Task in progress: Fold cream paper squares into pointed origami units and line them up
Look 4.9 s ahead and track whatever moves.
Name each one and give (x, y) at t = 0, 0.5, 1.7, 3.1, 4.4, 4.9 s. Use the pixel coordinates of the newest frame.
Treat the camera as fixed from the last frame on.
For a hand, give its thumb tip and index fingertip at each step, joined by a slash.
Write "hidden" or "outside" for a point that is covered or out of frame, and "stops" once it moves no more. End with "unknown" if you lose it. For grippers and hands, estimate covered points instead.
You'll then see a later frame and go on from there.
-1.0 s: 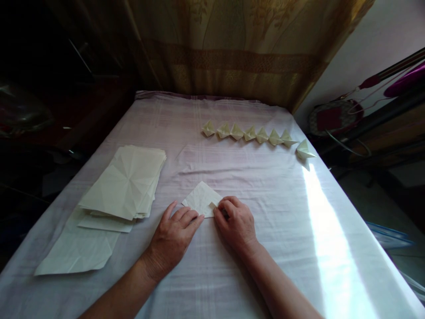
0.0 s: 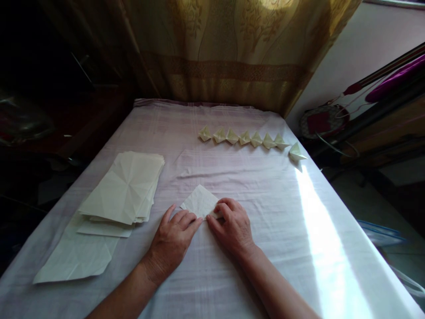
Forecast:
cream paper square, partly folded: (200, 203) (201, 203) (203, 206) (214, 202) (216, 200) (216, 198)
left hand: (192, 226)/(204, 220) (191, 226)/(203, 220) (184, 212)/(191, 200) (210, 217)/(210, 218) (211, 210)/(212, 209) (215, 222)/(224, 216)
right hand: (211, 214)/(215, 214) (214, 214)/(216, 211) (219, 220)/(218, 221) (225, 220)/(221, 219) (226, 216)/(223, 211) (226, 215)/(221, 210)

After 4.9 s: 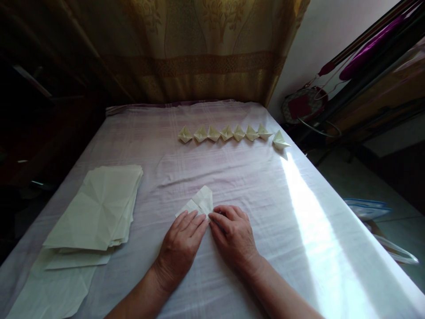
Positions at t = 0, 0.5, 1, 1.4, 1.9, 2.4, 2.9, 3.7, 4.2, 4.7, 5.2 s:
left hand: (200, 231)/(210, 222) (201, 231)/(210, 220) (201, 230)/(210, 221) (201, 230)/(209, 222) (202, 232)/(212, 223) (207, 234)/(212, 222) (205, 239)/(211, 224) (185, 249)/(192, 225) (212, 251)/(209, 224) (218, 248)/(212, 224) (218, 245)/(214, 223)
right hand: (213, 220)/(207, 216) (212, 220)/(207, 216) (215, 220)/(208, 216) (217, 220)/(212, 218) (214, 219)/(213, 221) (213, 229)/(208, 215) (213, 244)/(207, 219) (214, 246)/(206, 222) (215, 244)/(205, 222) (215, 226)/(207, 209) (214, 203)/(207, 192)

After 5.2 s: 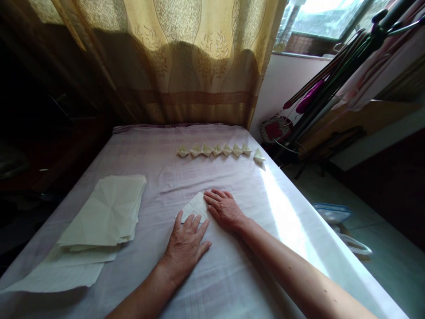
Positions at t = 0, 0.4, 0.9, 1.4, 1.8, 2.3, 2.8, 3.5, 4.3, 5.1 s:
left hand: (212, 240)/(209, 222) (198, 244)/(202, 227) (193, 241)/(199, 224) (201, 248)/(202, 227) (194, 234)/(193, 214) (201, 236)/(203, 226) (199, 224)/(199, 218) (185, 211)/(193, 210) (201, 221)/(197, 209) (195, 220)/(196, 207)
right hand: (208, 206)/(202, 197) (206, 219)/(199, 208) (198, 223)/(193, 209) (197, 224)/(193, 210) (197, 224)/(193, 210) (205, 211)/(200, 199) (210, 201)/(204, 197) (210, 213)/(201, 209) (206, 192)/(201, 188) (209, 200)/(204, 198)

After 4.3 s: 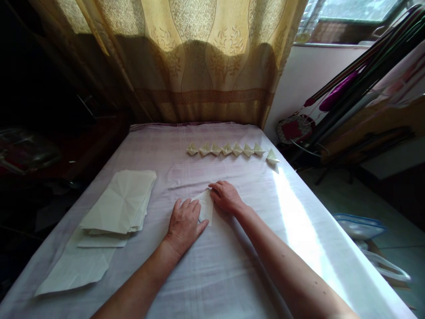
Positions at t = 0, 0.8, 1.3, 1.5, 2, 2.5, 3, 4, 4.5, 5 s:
cream paper square, partly folded: (205, 206) (204, 207) (203, 208) (201, 210) (202, 210) (200, 210) (200, 208) (200, 216) stops
left hand: (206, 220)/(203, 207) (199, 218)/(201, 205) (199, 223)/(201, 210) (201, 226)/(202, 209) (197, 225)/(198, 215) (198, 226)/(199, 213) (195, 221)/(199, 216) (188, 223)/(193, 221) (186, 218)/(183, 221) (185, 216)/(182, 221)
right hand: (212, 191)/(208, 187) (215, 200)/(211, 197) (215, 211)/(210, 203) (206, 219)/(201, 206) (212, 220)/(208, 209) (210, 217)/(204, 211) (210, 214)/(206, 212) (215, 218)/(209, 216) (216, 211)/(217, 214) (216, 209)/(217, 215)

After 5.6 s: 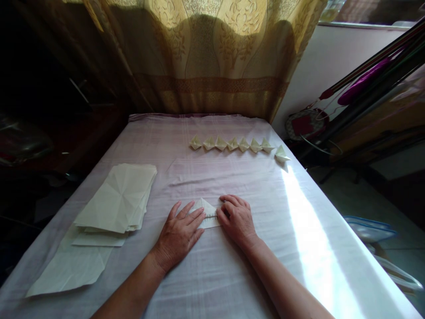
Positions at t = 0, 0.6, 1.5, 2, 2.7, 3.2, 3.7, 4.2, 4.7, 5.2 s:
left hand: (202, 227)/(208, 215) (202, 229)/(209, 217) (202, 229)/(208, 216) (202, 228)/(207, 215) (183, 234)/(190, 217) (186, 235)/(191, 219) (188, 209)/(189, 203) (200, 214)/(199, 200) (198, 207)/(198, 195) (200, 207)/(197, 207)
right hand: (221, 208)/(221, 214) (221, 207)/(221, 213) (213, 225)/(206, 215) (214, 228)/(207, 214) (225, 224)/(220, 210) (199, 241)/(195, 215) (219, 220)/(213, 213) (219, 217)/(219, 204) (221, 216)/(220, 205) (220, 216)/(216, 215)

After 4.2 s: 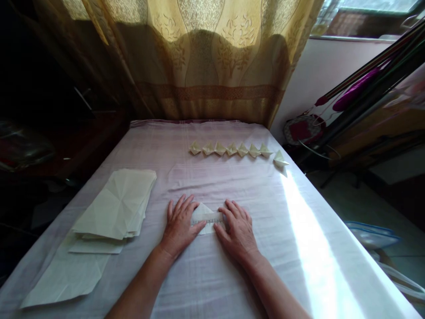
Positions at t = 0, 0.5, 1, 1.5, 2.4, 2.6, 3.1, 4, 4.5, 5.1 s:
cream paper square, partly folded: (206, 218) (206, 215) (208, 217) (209, 218) (221, 221) (217, 222) (200, 227) (202, 224) stops
left hand: (200, 221)/(198, 206) (198, 213)/(198, 201) (199, 213)/(196, 213) (200, 215)/(201, 209) (210, 231)/(217, 228) (200, 228)/(207, 228) (186, 241)/(193, 237) (186, 231)/(182, 236) stops
right hand: (218, 223)/(218, 211) (221, 222)/(220, 211) (220, 222)/(215, 221) (220, 225)/(216, 225) (230, 229)/(221, 226) (230, 226)/(221, 221) (211, 235)/(206, 233) (221, 222)/(222, 227) stops

